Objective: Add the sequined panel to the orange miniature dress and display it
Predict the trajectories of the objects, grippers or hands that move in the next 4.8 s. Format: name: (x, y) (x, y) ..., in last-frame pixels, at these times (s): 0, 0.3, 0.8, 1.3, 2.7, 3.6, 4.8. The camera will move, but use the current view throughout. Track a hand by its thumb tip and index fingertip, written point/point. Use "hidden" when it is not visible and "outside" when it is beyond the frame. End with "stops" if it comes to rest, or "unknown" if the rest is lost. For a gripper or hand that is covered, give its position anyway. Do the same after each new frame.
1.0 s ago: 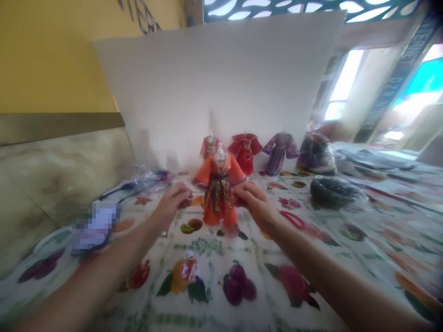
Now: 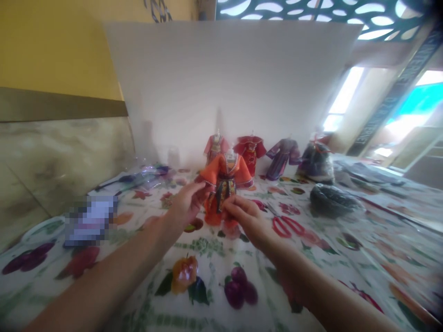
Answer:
orange miniature dress with sequined panel: (226, 187) (225, 184) (222, 196) (220, 197) (216, 191) (224, 188) (227, 189)
left hand: (205, 184)/(204, 182) (208, 186)/(202, 184) (209, 181)/(205, 184) (208, 180)/(206, 183) (205, 178)/(203, 175) (200, 171)/(201, 173) (202, 178)/(201, 178)
right hand: (223, 203)/(223, 212) (213, 194)/(216, 202) (204, 179)/(200, 181) (204, 175)/(200, 178) (217, 177)/(209, 178) (244, 197)/(234, 195) (255, 204)/(247, 204)

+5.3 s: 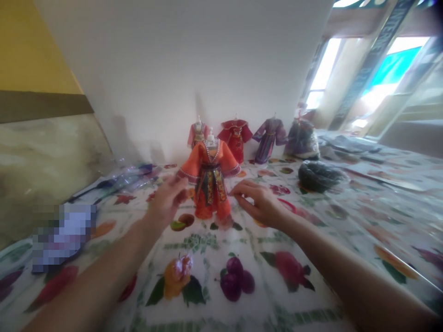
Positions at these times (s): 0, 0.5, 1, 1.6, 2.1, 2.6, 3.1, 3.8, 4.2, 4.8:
left hand: (189, 178)/(188, 177) (199, 178)/(193, 173) (192, 171)/(189, 169) (197, 173)/(192, 166) (199, 173)/(194, 168) (198, 177)/(194, 170) (192, 172)/(187, 171) (194, 172)/(189, 176) (193, 170)/(186, 175) (193, 168)/(189, 175)
right hand: (238, 196)/(231, 197) (237, 199)/(229, 200) (237, 200)/(228, 201) (230, 207)/(223, 210) (230, 207)/(225, 209) (230, 207)/(226, 211) (231, 209)/(225, 211) (194, 177)/(196, 188) (195, 167)/(194, 182) (193, 168)/(194, 185)

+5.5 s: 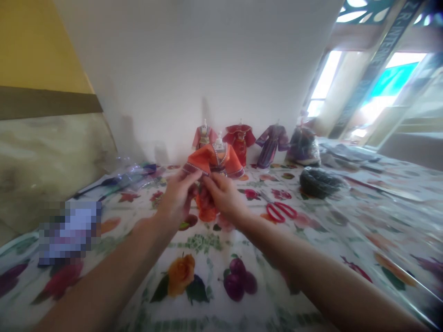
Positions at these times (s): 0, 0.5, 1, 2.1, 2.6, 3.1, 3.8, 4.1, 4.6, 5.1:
left hand: (203, 172)/(200, 175) (203, 172)/(200, 173) (205, 172)/(202, 173) (196, 171)/(191, 177) (188, 170)/(188, 168) (190, 165)/(186, 170) (175, 173)/(179, 175) (178, 175)/(184, 177) (181, 176)/(182, 179) (183, 178)/(185, 177)
right hand: (202, 177)/(206, 188) (205, 169)/(204, 187) (204, 171)/(203, 189) (214, 192)/(217, 207) (224, 197)/(225, 213) (225, 199)/(227, 214) (244, 181)/(244, 184) (239, 171)/(238, 174) (245, 164)/(247, 167) (244, 168)/(242, 165)

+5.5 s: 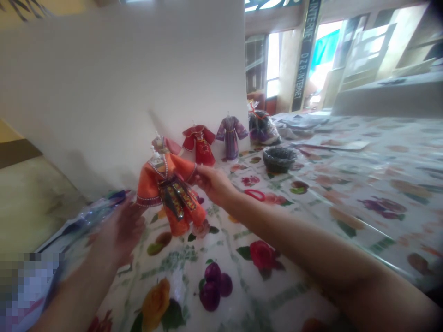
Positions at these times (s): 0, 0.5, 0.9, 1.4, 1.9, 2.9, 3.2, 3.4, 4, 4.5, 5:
left hand: (134, 201)/(139, 200) (134, 203)/(140, 200) (133, 204)/(139, 201) (132, 204)/(139, 203) (145, 206)/(144, 198) (156, 221)/(156, 221) (154, 224)/(155, 226) (154, 225)/(155, 227) (154, 226)/(155, 228) (124, 165)/(125, 163) (152, 151)/(151, 156)
right hand: (197, 167)/(198, 168) (198, 165)/(200, 168) (203, 160)/(206, 167) (202, 159)/(203, 166) (194, 171)/(194, 172) (182, 214)/(182, 216) (180, 218)/(177, 218) (180, 217)/(176, 216) (175, 240)/(170, 239) (172, 264)/(166, 268) (177, 260)/(170, 262)

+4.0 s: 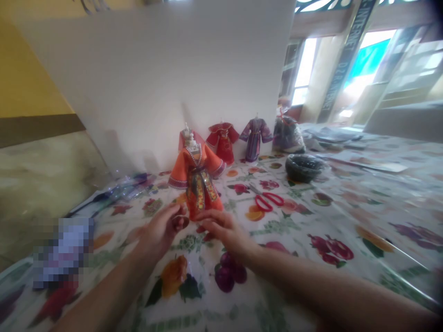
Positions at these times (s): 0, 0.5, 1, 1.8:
orange miniature dress with sequined panel: (199, 181) (199, 181) (198, 178) (157, 147)
left hand: (182, 207)/(181, 208) (175, 145)/(174, 144) (191, 138)/(189, 142) (149, 115)/(147, 116)
right hand: (202, 222)/(196, 221) (195, 243)/(190, 245) (199, 241)/(193, 241) (200, 240)/(192, 242)

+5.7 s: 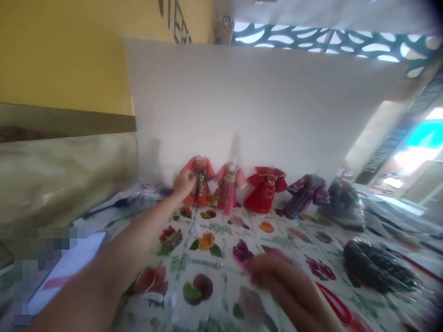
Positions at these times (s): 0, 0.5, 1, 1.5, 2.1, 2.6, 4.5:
orange miniature dress with sequined panel: (200, 180) (201, 179) (200, 180) (199, 179) (205, 225) (198, 274) (203, 268)
left hand: (197, 175)/(194, 176) (195, 175)/(193, 172) (193, 178)/(194, 175) (188, 178)/(191, 179) (161, 217)/(165, 214) (146, 283)/(145, 281) (180, 287)/(183, 277)

